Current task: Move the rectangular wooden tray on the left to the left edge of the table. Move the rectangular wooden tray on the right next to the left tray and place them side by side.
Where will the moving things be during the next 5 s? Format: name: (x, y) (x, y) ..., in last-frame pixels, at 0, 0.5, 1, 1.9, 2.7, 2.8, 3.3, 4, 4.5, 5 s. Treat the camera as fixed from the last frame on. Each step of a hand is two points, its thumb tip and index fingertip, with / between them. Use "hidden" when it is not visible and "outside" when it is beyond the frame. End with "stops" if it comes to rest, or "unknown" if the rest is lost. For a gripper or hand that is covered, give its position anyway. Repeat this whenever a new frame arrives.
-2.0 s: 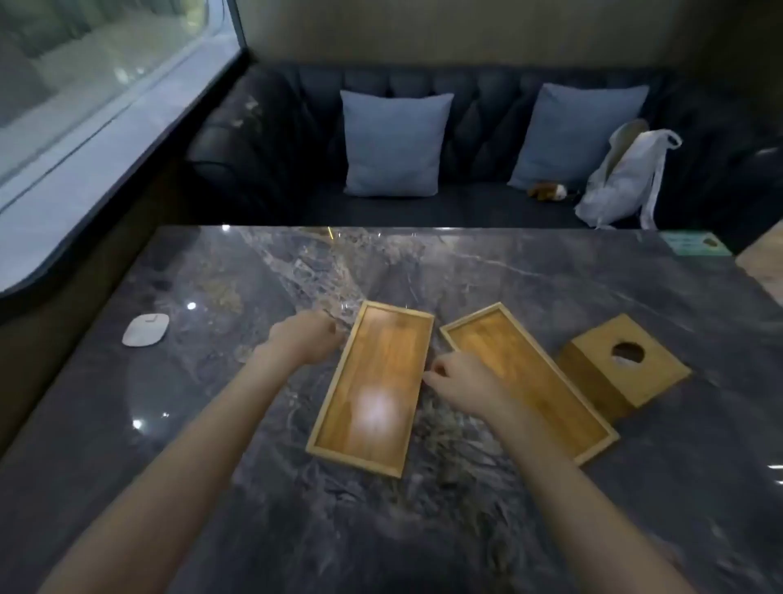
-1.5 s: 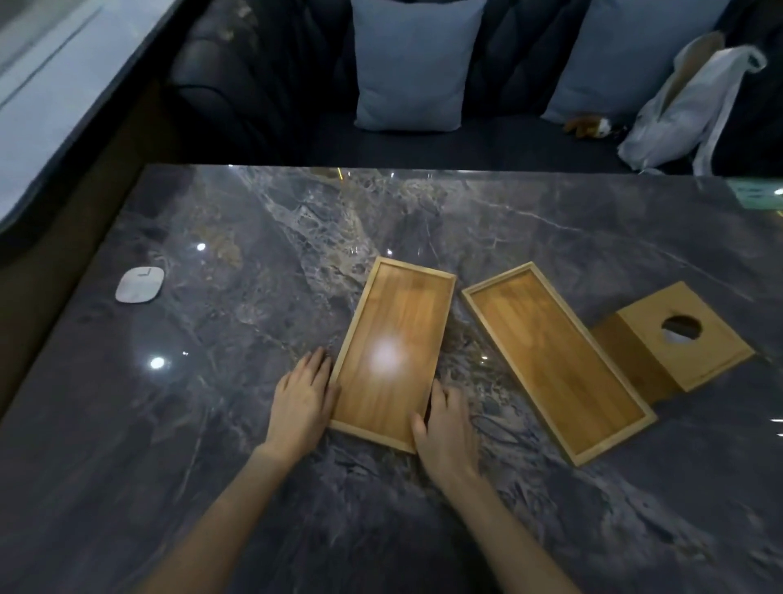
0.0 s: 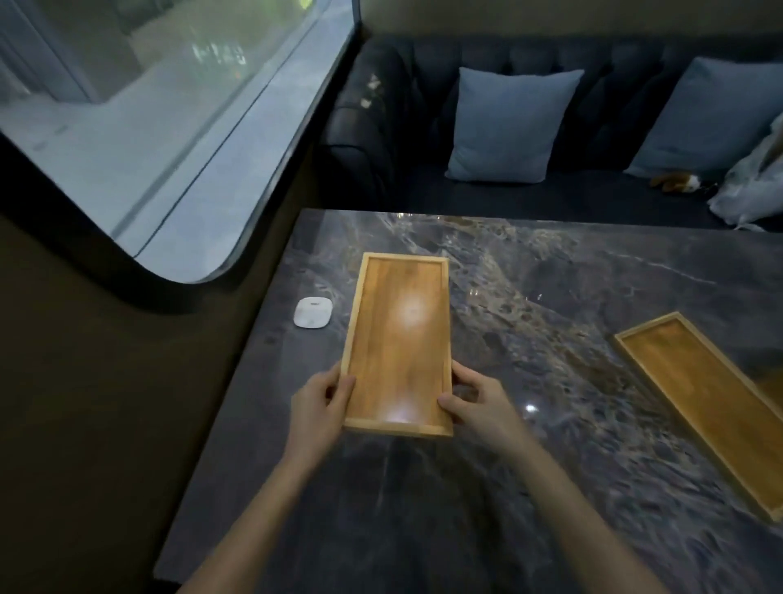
rectangular wooden tray: (399, 340) (300, 355) (289, 357) (286, 356) (284, 354) stops
rectangular wooden tray: (714, 408) (714, 408) (714, 408) (714, 408) (714, 408) (714, 408) (714, 408) (706, 403) (674, 405) (676, 413)
left hand: (350, 371)/(354, 363) (249, 390)/(257, 386) (238, 388)/(243, 383) (226, 392)/(227, 373) (228, 388)/(233, 390) (236, 379)/(240, 380) (419, 315)/(406, 317) (687, 380)/(660, 380) (700, 410)/(649, 389) (684, 413)/(643, 387)
right hand: (439, 399)/(439, 351) (330, 401)/(334, 369) (312, 398)/(313, 366) (298, 398)/(306, 367) (297, 403)/(304, 402) (311, 401)/(320, 402) (494, 356)/(495, 362) outside outside outside

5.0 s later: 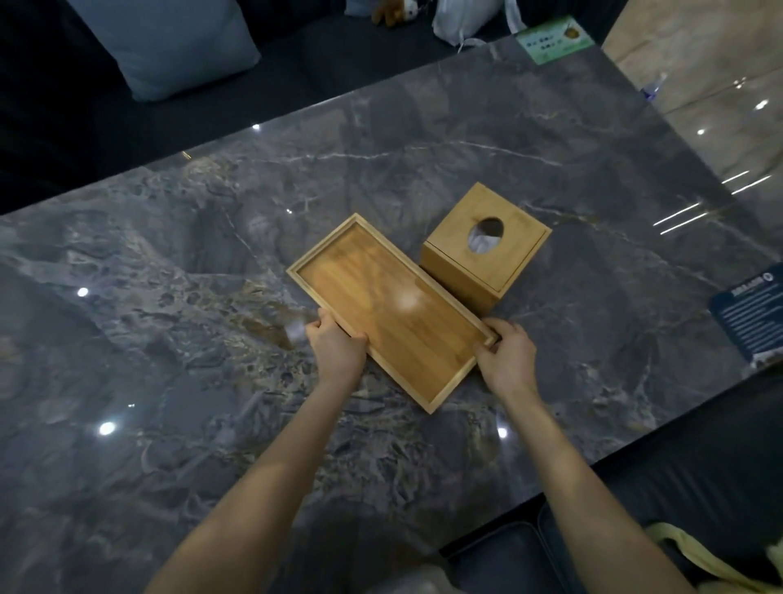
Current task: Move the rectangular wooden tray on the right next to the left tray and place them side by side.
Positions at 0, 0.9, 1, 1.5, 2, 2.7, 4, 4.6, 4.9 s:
rectangular wooden tray: (393, 311) (127, 379) (85, 408) outside outside outside outside outside outside
left hand: (362, 333)/(329, 319) (133, 383)/(118, 343) (92, 407)/(79, 362) outside outside outside outside outside outside
right hand: (480, 341)/(482, 320) (289, 382)/(284, 400) (254, 409)/(251, 426) (99, 518)/(101, 510) (69, 532)/(80, 519) (61, 517)/(71, 506) (43, 530)/(55, 518) (30, 546)/(44, 535) (35, 544)/(49, 534)

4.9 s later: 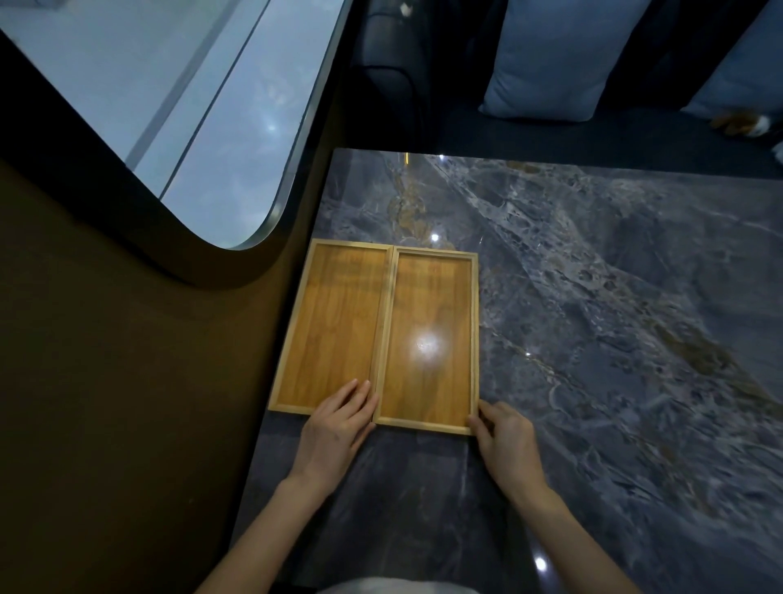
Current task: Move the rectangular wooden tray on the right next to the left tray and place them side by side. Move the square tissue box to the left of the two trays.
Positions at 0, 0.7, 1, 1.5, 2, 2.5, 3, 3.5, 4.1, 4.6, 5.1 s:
square wooden tissue box: outside outside outside outside outside outside outside outside (624, 339) (413, 409) (313, 478)
left hand: (365, 440)/(375, 404) (365, 440)/(371, 408) (405, 402)/(378, 402) (608, 321)/(577, 323) outside outside outside outside (695, 354)/(713, 363) (383, 448)/(387, 444) (240, 523)/(234, 506)
right hand: (472, 413)/(472, 411) (473, 408)/(476, 410) (490, 415)/(490, 405) (742, 422)/(737, 411) outside outside outside outside outside (515, 435)/(506, 441) (348, 481)/(354, 491)

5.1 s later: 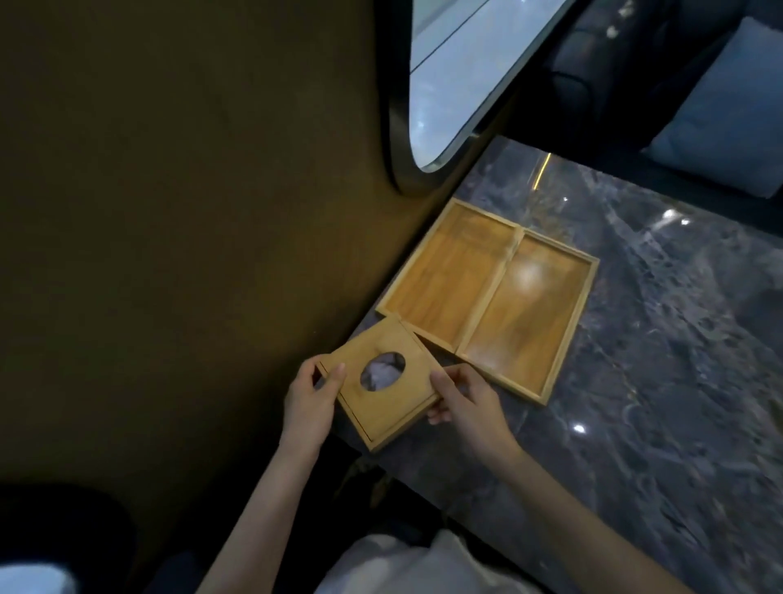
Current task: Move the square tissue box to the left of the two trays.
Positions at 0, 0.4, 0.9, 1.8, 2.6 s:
square wooden tissue box: (383, 380) (371, 375) (372, 360) (368, 345) (368, 342)
left hand: (343, 361)/(335, 355) (332, 360)/(321, 356) (331, 352)/(334, 364) (344, 365)/(348, 361) (345, 360)/(337, 390)
right hand: (433, 370)/(432, 381) (419, 366)/(418, 374) (418, 344)/(416, 350) (406, 314)/(392, 306) (407, 309)/(398, 309)

